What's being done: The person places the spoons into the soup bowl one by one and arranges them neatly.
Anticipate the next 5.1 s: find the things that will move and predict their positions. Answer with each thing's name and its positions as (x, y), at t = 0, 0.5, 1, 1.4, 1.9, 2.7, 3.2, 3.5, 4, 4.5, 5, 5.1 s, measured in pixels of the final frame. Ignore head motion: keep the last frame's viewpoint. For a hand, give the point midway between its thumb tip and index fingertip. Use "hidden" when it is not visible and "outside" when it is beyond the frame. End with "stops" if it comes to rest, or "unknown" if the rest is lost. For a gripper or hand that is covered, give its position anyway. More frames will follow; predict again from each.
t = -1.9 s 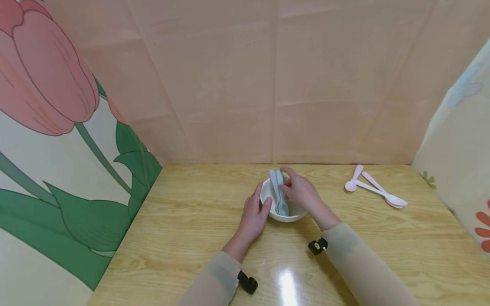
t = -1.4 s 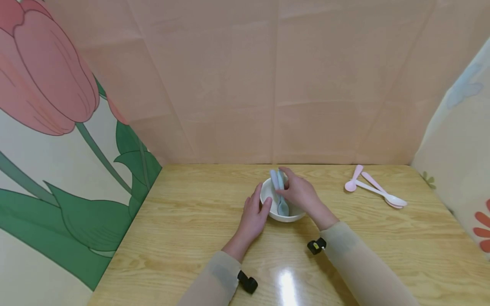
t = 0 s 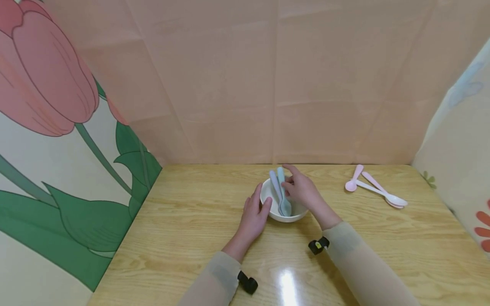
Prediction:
right hand: (292, 174) (291, 176) (291, 177) (294, 175) (305, 171) (323, 163) (340, 160) (348, 158) (355, 156) (364, 155) (366, 154) (365, 151)

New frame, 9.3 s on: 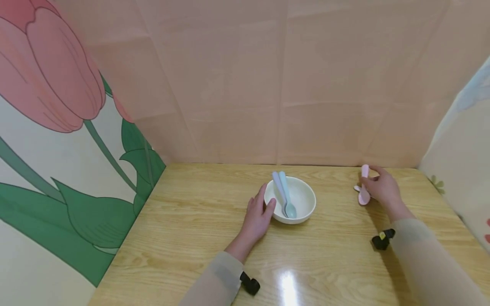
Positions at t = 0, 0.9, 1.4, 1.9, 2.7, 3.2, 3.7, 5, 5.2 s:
pink plastic spoon: (364, 184) (353, 173) (341, 171) (329, 171) (310, 174) (303, 180) (297, 185) (293, 189) (292, 189)
right hand: (377, 171) (364, 159) (352, 156) (341, 154) (321, 157) (311, 163) (305, 168) (299, 171) (298, 172)

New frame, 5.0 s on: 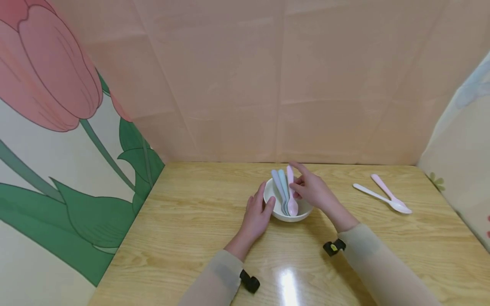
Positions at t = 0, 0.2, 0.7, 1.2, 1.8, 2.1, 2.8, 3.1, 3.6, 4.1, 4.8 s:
right hand: (299, 174) (298, 174) (297, 176) (297, 176) (298, 178) (299, 177) (308, 173) (313, 170) (323, 168) (340, 163) (363, 162)

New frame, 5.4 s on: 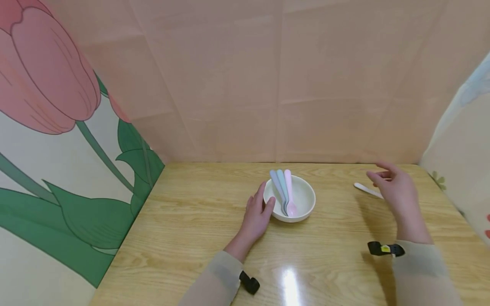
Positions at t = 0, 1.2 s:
right hand: (382, 166) (407, 179)

